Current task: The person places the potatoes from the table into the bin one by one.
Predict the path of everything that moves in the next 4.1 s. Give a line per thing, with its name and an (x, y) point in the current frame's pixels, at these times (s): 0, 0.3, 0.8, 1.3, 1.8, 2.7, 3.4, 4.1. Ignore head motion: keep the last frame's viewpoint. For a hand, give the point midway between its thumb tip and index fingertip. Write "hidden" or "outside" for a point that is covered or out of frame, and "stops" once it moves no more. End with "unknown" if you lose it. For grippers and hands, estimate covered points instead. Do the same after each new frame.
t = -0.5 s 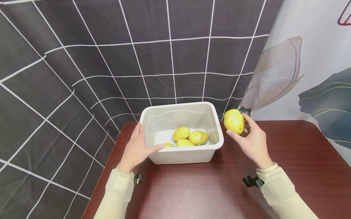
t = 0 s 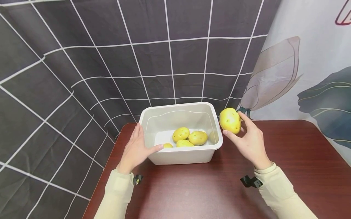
large yellow potato: (230, 121) (228, 121) (223, 123) (218, 125) (214, 127) (208, 129) (205, 137) (200, 146)
right hand: (235, 122) (232, 122) (228, 124) (222, 127) (218, 129) (212, 130) (210, 132) unknown

